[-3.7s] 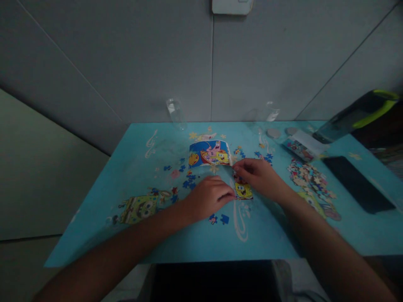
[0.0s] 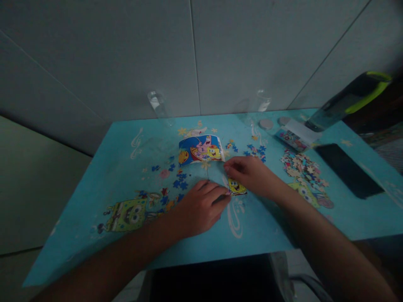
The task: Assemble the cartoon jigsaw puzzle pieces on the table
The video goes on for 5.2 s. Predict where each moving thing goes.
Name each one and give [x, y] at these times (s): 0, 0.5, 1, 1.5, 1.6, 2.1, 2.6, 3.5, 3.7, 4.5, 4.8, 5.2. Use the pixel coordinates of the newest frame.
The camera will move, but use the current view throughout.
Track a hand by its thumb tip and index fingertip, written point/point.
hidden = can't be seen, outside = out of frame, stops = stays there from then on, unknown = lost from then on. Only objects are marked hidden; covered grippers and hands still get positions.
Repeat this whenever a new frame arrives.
small pink patterned jigsaw piece: [229, 193] [228, 193] [228, 192] hidden hidden hidden hidden [188, 177] [189, 178] [190, 178] [190, 178] hidden
left hand: [223, 209]/[233, 200] [228, 200]/[226, 195] [227, 195]/[223, 194] [226, 194]/[227, 193] [226, 195]/[227, 194] [226, 196]/[225, 197] [202, 185]/[205, 183] [185, 181]/[190, 179] [186, 183]/[191, 181] [185, 183]/[193, 179] [184, 182]/[193, 179] [192, 189]/[198, 184]
right hand: [227, 169]/[226, 173] [236, 186]/[236, 185] [235, 186]/[238, 185] [234, 186]/[239, 185] [235, 186]/[239, 185] [236, 186]/[240, 186] [234, 186]/[238, 185] [245, 155]/[244, 156] [252, 146]/[251, 147] [246, 150]/[245, 152] [246, 151]/[245, 152] [244, 152]/[242, 154]

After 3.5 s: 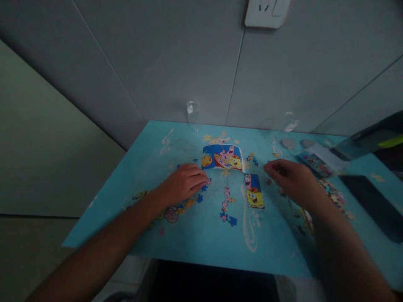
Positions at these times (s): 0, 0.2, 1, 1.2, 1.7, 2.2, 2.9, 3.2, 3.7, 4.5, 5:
left hand: [206, 183]/[209, 183] [207, 185]/[210, 184] [205, 185]/[212, 183] [204, 185]/[212, 183] [212, 192]/[217, 188] [213, 198]/[220, 195] [216, 209]/[226, 210] [223, 212]/[229, 209] [222, 206]/[225, 203] stops
right hand: [267, 169]/[265, 171] [274, 163]/[272, 163] [269, 166]/[266, 167] [268, 166]/[266, 167] [266, 167]/[263, 168] [270, 166]/[266, 167] [284, 160]/[281, 161] [280, 161]/[277, 162] [285, 160]/[281, 161] [286, 165]/[282, 164] [279, 159]/[277, 156]

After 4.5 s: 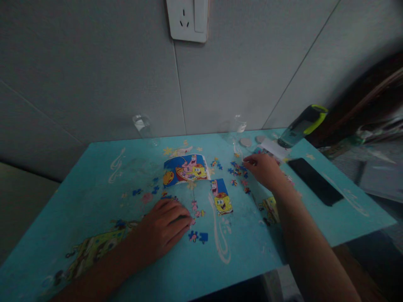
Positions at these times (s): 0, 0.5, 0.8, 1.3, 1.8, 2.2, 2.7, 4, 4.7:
left hand: [187, 225]/[195, 223] [187, 226]/[194, 223] [187, 226]/[191, 223] [188, 226]/[191, 224] [187, 227]/[189, 227] [187, 228]/[190, 228] [187, 228]/[191, 228] [190, 234]/[200, 220] [191, 230]/[200, 212]
right hand: [246, 163]/[244, 162] [239, 158]/[238, 156] [238, 157]/[239, 156] [239, 157]/[240, 156] [241, 157]/[239, 156] [241, 158]/[239, 157] [241, 159]/[239, 157] [240, 159]/[239, 158] [237, 161]/[235, 160]

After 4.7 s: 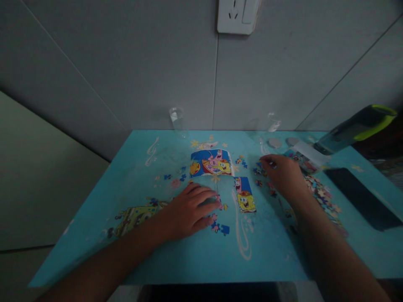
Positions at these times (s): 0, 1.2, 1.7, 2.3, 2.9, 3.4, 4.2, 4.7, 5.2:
left hand: [213, 220]/[223, 206] [211, 219]/[219, 201] [195, 178]/[200, 170] [204, 200]/[206, 196] [203, 200]/[205, 197] [203, 201]/[206, 197] [204, 201]/[205, 198] [203, 200]/[205, 198] [201, 199]/[204, 198]
right hand: [264, 162]/[261, 160] [264, 162]/[260, 161] [264, 163]/[260, 162] [250, 167]/[246, 165] [252, 167]/[245, 162] [247, 168]/[245, 163] [253, 166]/[248, 164] [273, 158]/[267, 155] [279, 160]/[273, 159]

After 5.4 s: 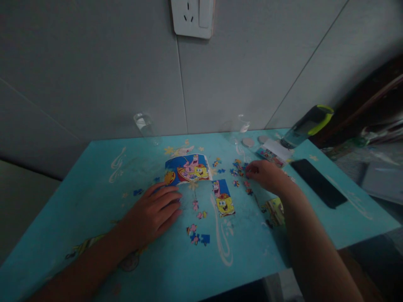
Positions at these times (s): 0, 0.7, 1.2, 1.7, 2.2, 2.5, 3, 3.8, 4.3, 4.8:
pink jigsaw piece: [247, 174] [230, 180] [205, 197] [210, 195] [214, 198] stops
left hand: [177, 210]/[183, 207] [182, 211]/[188, 207] [206, 202]/[207, 190] [210, 198]/[216, 192] [213, 201]/[220, 193] [213, 201]/[220, 194] [214, 200]/[219, 193] [209, 204]/[218, 196] [210, 205]/[218, 199] [211, 205]/[218, 200]
right hand: [248, 174]/[247, 172] [232, 179]/[228, 179] [209, 194]/[208, 192] [224, 174]/[220, 176] [224, 176]/[220, 177] [222, 179]/[218, 180] stops

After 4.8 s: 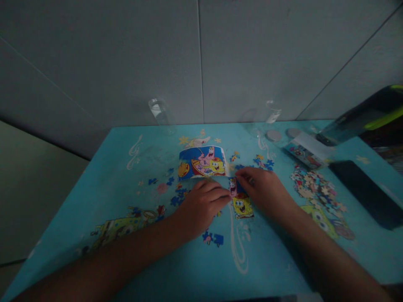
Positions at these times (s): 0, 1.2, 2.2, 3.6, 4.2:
left hand: [226, 204]/[234, 200] [223, 203]/[234, 198] [224, 204]/[232, 201] [228, 201]/[231, 197] [227, 197]/[227, 196]
right hand: [240, 176]/[236, 179] [240, 177]/[235, 179] [240, 177]/[236, 180] [235, 192]/[231, 184] [236, 193]/[235, 189]

